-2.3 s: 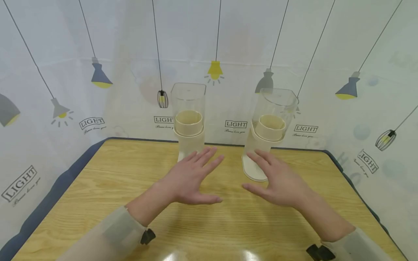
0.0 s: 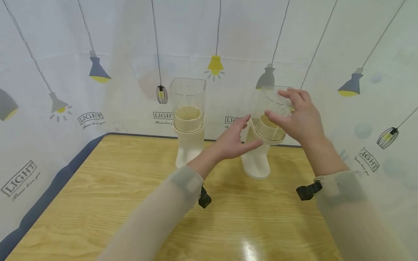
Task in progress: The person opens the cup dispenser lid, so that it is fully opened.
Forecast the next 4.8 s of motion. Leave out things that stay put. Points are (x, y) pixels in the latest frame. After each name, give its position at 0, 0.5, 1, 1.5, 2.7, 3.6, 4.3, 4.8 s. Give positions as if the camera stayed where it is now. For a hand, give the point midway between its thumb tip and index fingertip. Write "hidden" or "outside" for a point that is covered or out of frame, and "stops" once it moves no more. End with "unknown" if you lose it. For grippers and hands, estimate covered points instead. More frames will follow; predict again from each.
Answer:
left hand: (254, 128) (258, 125) (263, 129) stops

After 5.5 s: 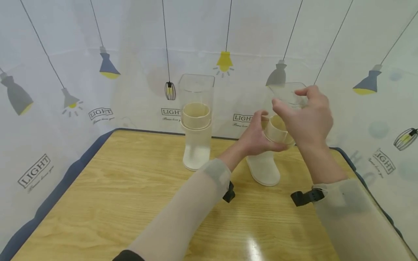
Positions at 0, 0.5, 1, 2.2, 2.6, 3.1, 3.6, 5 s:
clear plastic dispenser lid: (285, 112) (288, 111) (303, 95) (359, 140) (341, 156) (332, 159) (333, 157) (329, 156)
left hand: (274, 129) (275, 127) (271, 128) (267, 128) (267, 127) (267, 127) (267, 126) (259, 134)
right hand: (282, 97) (287, 95) (309, 85) (356, 124) (344, 140) (336, 143) (333, 141) (332, 142)

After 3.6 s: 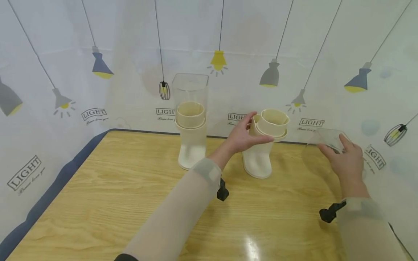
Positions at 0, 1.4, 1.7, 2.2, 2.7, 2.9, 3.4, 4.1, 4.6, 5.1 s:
left hand: (261, 125) (253, 133) (250, 143) (228, 149) (199, 143) (192, 141) (177, 130) (178, 112) (186, 107) (188, 113)
right hand: (326, 138) (325, 139) (324, 140) (336, 136) (324, 122) (307, 122) (262, 123) (217, 102) (198, 94) (196, 98)

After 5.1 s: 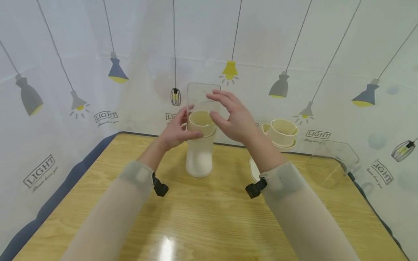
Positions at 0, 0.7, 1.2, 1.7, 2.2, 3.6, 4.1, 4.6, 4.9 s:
clear plastic dispenser lid: (202, 108) (203, 112) (205, 114) (205, 113) (206, 113) (205, 114) (206, 113) (208, 111) (210, 104)
cream cup dispenser base: (201, 144) (201, 150) (202, 153) stops
left hand: (199, 119) (200, 127) (203, 131) stops
right hand: (209, 106) (209, 107) (205, 108) (204, 108) (206, 104) (204, 102) (205, 101) (207, 99) (212, 94)

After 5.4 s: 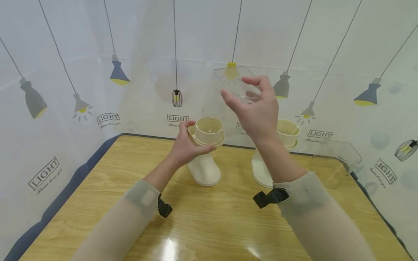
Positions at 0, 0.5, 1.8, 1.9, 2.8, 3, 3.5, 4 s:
clear plastic dispenser lid: (229, 98) (265, 96) (370, 149) (368, 155) (352, 188) (351, 188) stops
right hand: (232, 90) (266, 91) (372, 137) (369, 142) (361, 173) (362, 174) stops

